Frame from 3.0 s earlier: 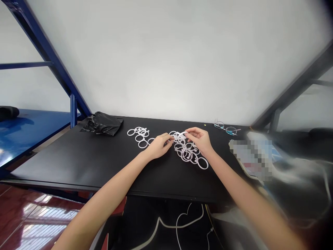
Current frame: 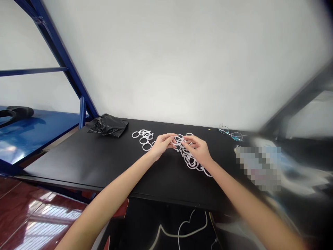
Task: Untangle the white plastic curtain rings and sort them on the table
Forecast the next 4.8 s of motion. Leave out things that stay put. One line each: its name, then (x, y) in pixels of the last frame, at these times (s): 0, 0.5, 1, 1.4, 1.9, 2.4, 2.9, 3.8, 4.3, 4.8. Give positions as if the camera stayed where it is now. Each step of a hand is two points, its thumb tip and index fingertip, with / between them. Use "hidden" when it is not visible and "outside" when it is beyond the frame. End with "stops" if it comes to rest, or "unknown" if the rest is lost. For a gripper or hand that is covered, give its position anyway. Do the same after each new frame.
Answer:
white plastic curtain ring: (189, 136) (189, 136) (190, 136) (193, 132) (176, 144) hidden hidden hidden hidden hidden
left hand: (176, 136)/(178, 137) (177, 140)/(178, 152) (157, 129)/(156, 136) (161, 131)/(161, 131) (177, 139)/(175, 148) (174, 135)/(172, 144) (168, 136)/(168, 135) (183, 137)/(183, 131) (183, 138)/(177, 137) (179, 138)/(177, 147)
right hand: (183, 143)/(182, 139) (178, 147)/(178, 149) (192, 138)/(192, 137) (195, 136)/(193, 137) (177, 147)/(177, 148) (181, 143)/(180, 139) (192, 136)/(192, 136) (189, 137)/(188, 133) (185, 141)/(184, 140) (180, 147)/(178, 148)

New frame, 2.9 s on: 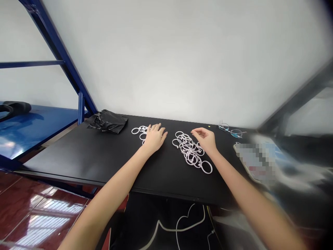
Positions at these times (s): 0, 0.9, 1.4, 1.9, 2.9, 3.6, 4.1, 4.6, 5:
white plastic curtain ring: hidden hidden hidden hidden hidden (183, 137) (189, 130) (188, 136) (191, 134)
left hand: (167, 133)/(168, 132) (183, 134)/(183, 127) (183, 135)/(177, 134) (179, 134)/(177, 143) (173, 133)/(173, 135) (181, 141)/(184, 140) (175, 137)/(178, 136) (174, 138)/(179, 138) (175, 138)/(181, 139)
right hand: (192, 132)/(192, 133) (189, 133)/(188, 130) (185, 138)/(184, 136) (180, 143)/(178, 144) (178, 145)/(178, 148) (182, 142)/(182, 135) (188, 134)/(192, 137) (186, 141)/(186, 138) (180, 142)/(178, 140)

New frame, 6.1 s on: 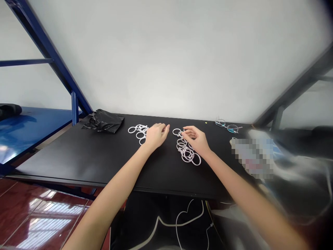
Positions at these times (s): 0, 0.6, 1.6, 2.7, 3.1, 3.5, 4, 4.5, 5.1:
tangled bunch of white curtain rings: (187, 149) (187, 149) (187, 149) (187, 149) (186, 143) (185, 142) (189, 141) (193, 145) (193, 145)
white plastic curtain ring: hidden (183, 140) (178, 135) hidden hidden hidden hidden hidden hidden
white plastic curtain ring: hidden hidden hidden hidden (184, 140) (182, 140) (183, 143) (179, 144) (181, 148)
left hand: (169, 127)/(166, 135) (164, 130)/(165, 131) (179, 132)/(179, 139) (167, 132)/(166, 135) (183, 139)/(183, 143) (182, 137)/(185, 141) (186, 146)/(182, 141) (181, 146)/(183, 142) (181, 133)/(182, 136)
right hand: (182, 134)/(182, 131) (183, 141)/(179, 140) (177, 139)/(178, 138) (181, 144)/(179, 143) (185, 135)/(182, 138) (184, 134)/(180, 136) (189, 130)/(185, 129) (192, 128)/(191, 127) (184, 132)/(183, 131)

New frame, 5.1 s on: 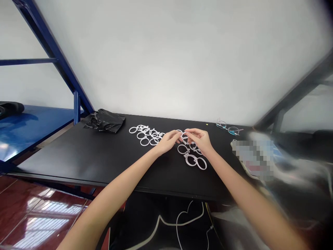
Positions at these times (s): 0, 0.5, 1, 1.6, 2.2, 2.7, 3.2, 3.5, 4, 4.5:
white plastic curtain ring: (182, 149) (182, 149) (182, 149) (182, 149) (182, 149) (177, 137) (178, 139) (168, 145) hidden hidden
white plastic curtain ring: (185, 136) (179, 132) (179, 136) (173, 141) (167, 145) hidden hidden hidden hidden hidden
left hand: (182, 134)/(183, 137) (178, 128)/(177, 135) (181, 134)/(178, 131) (176, 132)/(172, 138) (175, 134)/(173, 136) (177, 130)/(180, 135) (177, 131)/(177, 142) (174, 132)/(172, 135) (169, 134)/(168, 134) (175, 135)/(174, 137)
right hand: (185, 133)/(184, 132) (183, 135)/(184, 132) (181, 137)/(181, 137) (180, 141)/(179, 138) (182, 145)/(182, 144) (181, 138)/(180, 138) (178, 139)/(177, 141) (186, 137)/(188, 134) (190, 138)/(189, 138) (189, 138)/(189, 140)

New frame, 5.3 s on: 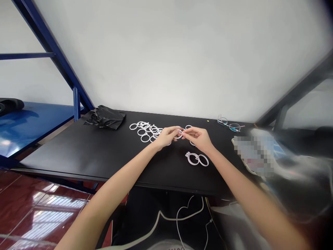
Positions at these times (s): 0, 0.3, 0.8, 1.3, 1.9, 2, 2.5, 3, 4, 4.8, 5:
white plastic curtain ring: (189, 128) (189, 128) (191, 128) (190, 132) (180, 132) (180, 131) (179, 134) (178, 138) hidden hidden hidden
white plastic curtain ring: (179, 134) (179, 135) (168, 141) hidden hidden hidden hidden hidden hidden hidden hidden
left hand: (180, 129)/(183, 131) (178, 132)/(180, 139) (172, 130)/(171, 135) (174, 130)/(176, 131) (178, 126)/(180, 132) (178, 125)/(180, 130) (180, 132)/(178, 139) (176, 131)/(178, 141) (174, 134)/(173, 135) (178, 130)/(179, 138) (177, 133)/(178, 141)
right hand: (183, 134)/(182, 134) (179, 138)/(179, 141) (189, 134)/(189, 133) (191, 134)/(189, 134) (180, 135)/(181, 133) (183, 132)/(183, 132) (180, 139)/(179, 141) (180, 139)/(180, 143) (186, 137)/(184, 136) (180, 137)/(178, 137) (180, 141)/(177, 142)

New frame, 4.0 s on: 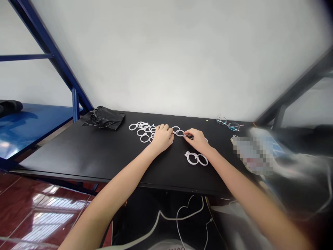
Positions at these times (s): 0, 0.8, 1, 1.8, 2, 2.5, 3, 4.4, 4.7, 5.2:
tangled bunch of white curtain rings: (203, 141) (203, 141) (203, 141) (203, 141) (203, 141) (203, 141) (203, 141) (191, 135) (189, 138) (188, 142)
white plastic curtain ring: hidden hidden hidden hidden hidden hidden hidden (190, 130) (192, 129) (182, 132)
left hand: (174, 134)/(173, 135) (177, 130)/(179, 137) (176, 133)/(177, 140) (169, 130)/(168, 133) (168, 131)/(168, 134) (181, 130)/(183, 134) (178, 128)/(177, 143) (182, 135)/(183, 132) (184, 139)/(185, 133) (179, 127)/(180, 133)
right hand: (185, 137)/(183, 136) (179, 137)/(178, 137) (179, 141)/(177, 141) (179, 138)/(175, 133) (180, 139)/(177, 137) (176, 140)/(173, 140) (178, 135)/(179, 138) (193, 129)/(193, 130) (191, 126)/(192, 128) (185, 128)/(184, 130)

